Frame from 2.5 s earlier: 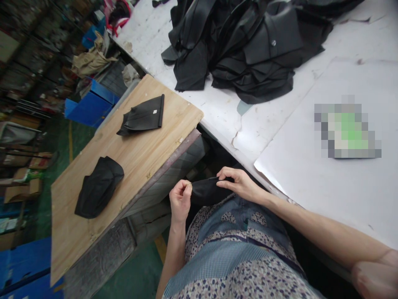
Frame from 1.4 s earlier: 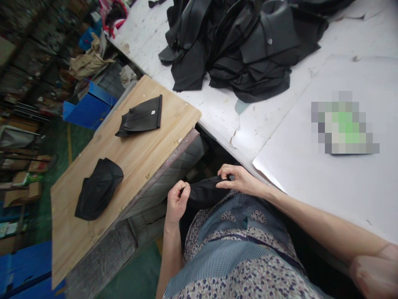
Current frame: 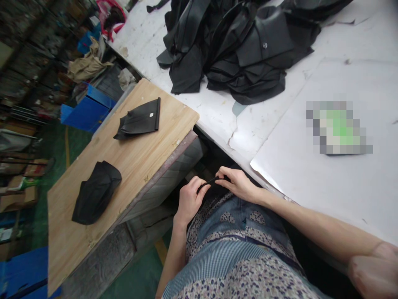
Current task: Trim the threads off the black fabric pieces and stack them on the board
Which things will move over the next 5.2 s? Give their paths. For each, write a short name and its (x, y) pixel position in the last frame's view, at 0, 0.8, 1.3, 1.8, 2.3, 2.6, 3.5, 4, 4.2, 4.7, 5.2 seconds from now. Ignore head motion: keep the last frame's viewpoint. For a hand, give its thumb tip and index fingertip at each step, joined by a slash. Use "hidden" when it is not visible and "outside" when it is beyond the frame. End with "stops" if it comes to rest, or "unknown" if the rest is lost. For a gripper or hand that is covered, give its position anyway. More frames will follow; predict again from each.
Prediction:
plain black fabric piece: (211, 189) (213, 188) (216, 191) (214, 193) (215, 194) (217, 193) (221, 194) (220, 194) (222, 195) (217, 194) (217, 194)
left hand: (209, 185)/(208, 187) (206, 186)/(207, 190) (212, 181)/(215, 185) (214, 182)/(212, 185) (215, 184)/(212, 185) (217, 185)/(214, 188) (219, 187)/(217, 190) (217, 186)/(215, 190) (220, 187)/(218, 191) (215, 187)/(214, 190) (215, 186)/(215, 187)
right hand: (216, 181)/(222, 181) (217, 181)/(223, 180) (214, 185)/(222, 184) (215, 188)/(220, 188) (215, 188)/(220, 186) (214, 185)/(219, 181) (222, 187)/(220, 182) (219, 187)/(217, 181) (221, 189)/(218, 182) (219, 194)/(217, 187) (216, 185)/(220, 186)

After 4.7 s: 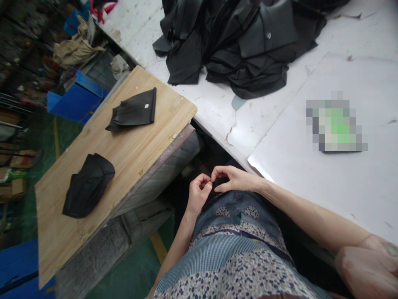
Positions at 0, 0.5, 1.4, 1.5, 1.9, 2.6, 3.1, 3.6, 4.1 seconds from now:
plain black fabric piece: (214, 189) (214, 189) (214, 188) (214, 188) (210, 190) (208, 189) (197, 192) (200, 189) (207, 188)
left hand: (212, 182)/(211, 185) (212, 181)/(211, 182) (213, 183)/(213, 187) (213, 183)/(212, 188) (208, 182)/(204, 190) (200, 181)/(200, 187) (174, 181)/(176, 184) stops
right hand: (215, 189)/(214, 182) (213, 180)/(217, 181) (211, 179)/(217, 179) (211, 179)/(218, 179) (210, 181)/(217, 182) (210, 180)/(220, 180) (212, 173)/(217, 175) (219, 159)/(223, 171) (224, 153)/(223, 166)

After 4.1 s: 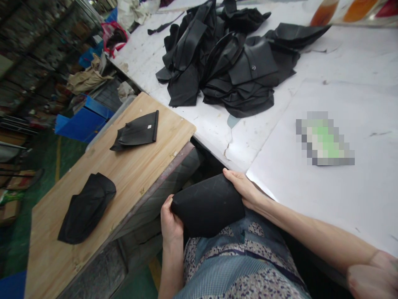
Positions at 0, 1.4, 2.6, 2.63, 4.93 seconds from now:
plain black fabric piece: (208, 205) (218, 201) (209, 206) (208, 208) (86, 194)
black fabric piece with white label: (137, 132) (137, 132) (137, 132) (137, 132) (141, 143)
left hand: (172, 198)/(175, 200) (219, 191)/(215, 198) (185, 206)/(185, 198) (183, 204)/(183, 197) (149, 167)/(155, 158)
right hand: (222, 169)/(223, 182) (216, 182)/(227, 193) (222, 169)/(220, 181) (222, 169)/(220, 181) unknown

